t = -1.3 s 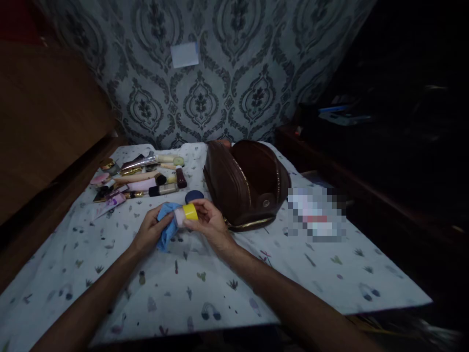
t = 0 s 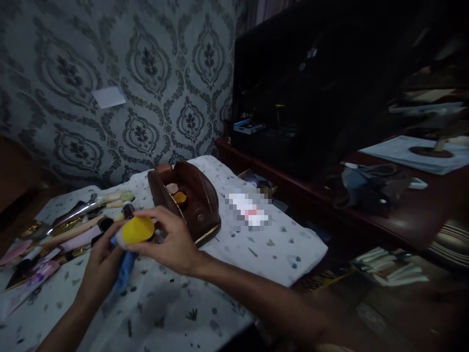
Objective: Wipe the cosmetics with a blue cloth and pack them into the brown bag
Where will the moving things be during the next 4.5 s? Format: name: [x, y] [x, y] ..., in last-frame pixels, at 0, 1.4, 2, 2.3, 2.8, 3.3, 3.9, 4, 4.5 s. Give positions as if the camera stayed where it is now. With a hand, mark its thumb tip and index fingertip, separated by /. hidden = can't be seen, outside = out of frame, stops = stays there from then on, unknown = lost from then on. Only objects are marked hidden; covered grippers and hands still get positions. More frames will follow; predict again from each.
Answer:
blue cloth: [125, 266] [154, 220] [154, 221] [153, 222] [145, 225] [135, 239] [126, 271] [126, 272] [124, 277]
small bottle with yellow cap: [133, 233] [183, 207] [183, 204] [181, 204] [185, 206] stops
beige jar with navy lid: hidden hidden hidden hidden hidden [144, 235] [151, 253] [152, 252] [153, 257]
left hand: [132, 234]/[135, 222] [154, 225]/[174, 208] [154, 227]/[174, 208] [152, 228]/[173, 209] [144, 221]/[152, 201] [144, 240]/[140, 222] [144, 257]/[144, 238] [141, 258]/[144, 237] [138, 261]/[144, 243]
right hand: [123, 249]/[130, 215] [174, 204]/[176, 198] [175, 203]/[179, 200] [178, 206]/[180, 200] [206, 249]/[191, 229] [191, 257]/[174, 252] [138, 273]/[146, 239] [137, 273]/[143, 243] [141, 278]/[148, 238]

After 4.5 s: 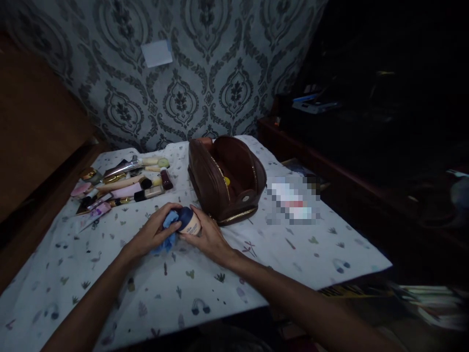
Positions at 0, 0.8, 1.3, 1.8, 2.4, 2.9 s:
blue cloth: [168, 231] [165, 234] [162, 237] [154, 240] [174, 245] [171, 224]
beige jar with navy lid: [190, 221] [187, 225] [187, 224] [183, 228] [188, 241] [187, 231]
left hand: [181, 221]/[184, 207] [183, 233]/[187, 208] [182, 231]/[186, 212] [176, 234]/[184, 207] [181, 237]/[188, 223] [177, 221]/[184, 212]
right hand: [179, 236]/[187, 204] [181, 238]/[188, 201] [180, 239]/[186, 209] [183, 232]/[185, 221] [188, 226]/[182, 228] [175, 253]/[184, 223]

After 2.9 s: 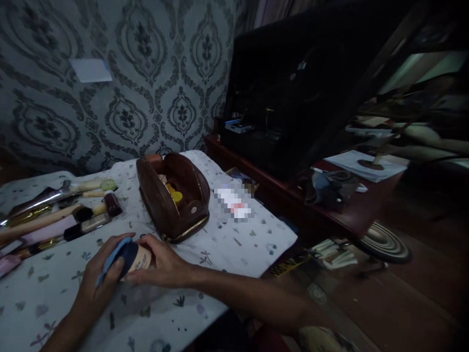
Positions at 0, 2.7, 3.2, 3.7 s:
beige jar with navy lid: [135, 259] [181, 208] stops
left hand: [121, 252]/[132, 238] [157, 240]/[193, 217] [159, 236]/[192, 217] [161, 236]/[192, 217]
right hand: [118, 291]/[132, 251] [180, 211]/[174, 201] [187, 215]/[182, 211] [185, 213]/[180, 210]

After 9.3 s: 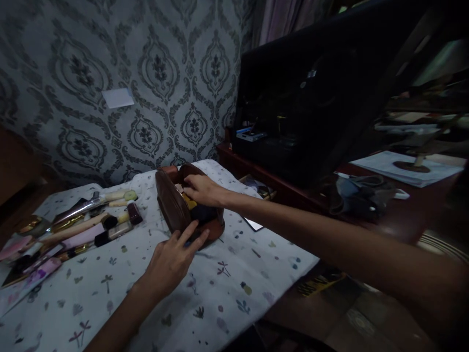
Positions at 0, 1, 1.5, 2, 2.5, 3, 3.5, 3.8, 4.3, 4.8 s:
blue cloth: hidden hidden [146, 228] [92, 200] [82, 210] [94, 203] [98, 206] [90, 193] [89, 210] [74, 209]
silver-handled makeup brush: [78, 210] [78, 210] [78, 210] [85, 206] [92, 203] [89, 196] [87, 189] [85, 185] [86, 201] [71, 199]
left hand: [182, 249]/[207, 231] [192, 260]/[205, 246] [147, 237]/[159, 225] [89, 198]/[95, 194] [80, 202]/[88, 203] [96, 196]/[91, 194] [102, 198]/[97, 197] [94, 194]/[86, 185] [90, 218]/[96, 207] [67, 218]/[73, 208]
right hand: [189, 186]/[185, 186] [221, 230]/[201, 221] [152, 273]/[135, 282] [146, 267]/[136, 275] stops

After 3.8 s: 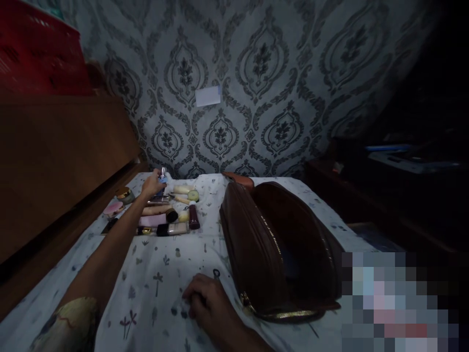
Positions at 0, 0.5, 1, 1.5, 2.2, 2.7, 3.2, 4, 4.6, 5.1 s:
blue cloth: [163, 182] [158, 198] [149, 192] [150, 198] [121, 193] [142, 190] [152, 191] [169, 192] [184, 205] [183, 220]
dark amber bottle with white cap: [193, 216] [193, 216] [193, 216] [193, 216] [193, 216] [193, 216] [193, 216] [193, 216] [193, 216] [196, 226]
silver-handled makeup brush: [162, 176] [160, 192] [150, 185] [147, 190] stops
left hand: [165, 184]/[162, 174] [157, 206]/[163, 196] [143, 198]/[149, 191] [143, 198]/[148, 191] [123, 196]/[124, 184] [142, 192]/[141, 184] unknown
right hand: [196, 300]/[182, 305] [197, 299]/[182, 305] [196, 298]/[182, 304] [194, 298]/[182, 306] [194, 297]/[183, 305] [196, 299]/[183, 306] [197, 300]/[184, 306] [196, 302]/[182, 306] [197, 305]/[182, 307] [197, 271]/[196, 258]

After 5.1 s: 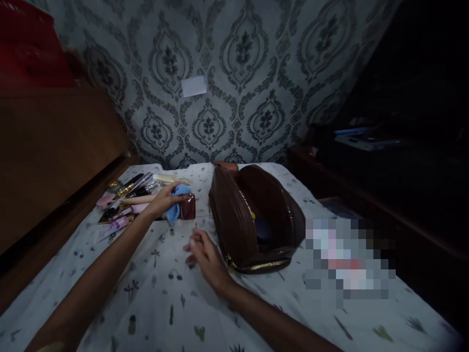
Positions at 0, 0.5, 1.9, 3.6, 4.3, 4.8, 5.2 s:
blue cloth: [176, 202] [168, 229] [184, 243] [185, 246] [173, 249] [190, 265] [190, 259]
dark amber bottle with white cap: [188, 206] [186, 238] [190, 240] [196, 239] [192, 244] [197, 244] [199, 248]
left hand: [190, 196]/[189, 188] [165, 213]/[174, 206] [178, 251]/[191, 241] [197, 259]/[192, 240] [181, 243]/[185, 235] [183, 262]/[197, 239] [184, 264]/[199, 260]
right hand: [189, 241]/[189, 233] [189, 242]/[187, 240] [192, 245]/[191, 234] [196, 244]/[194, 236] [201, 239]/[202, 222] [193, 242]/[200, 248] [199, 242]/[202, 249]

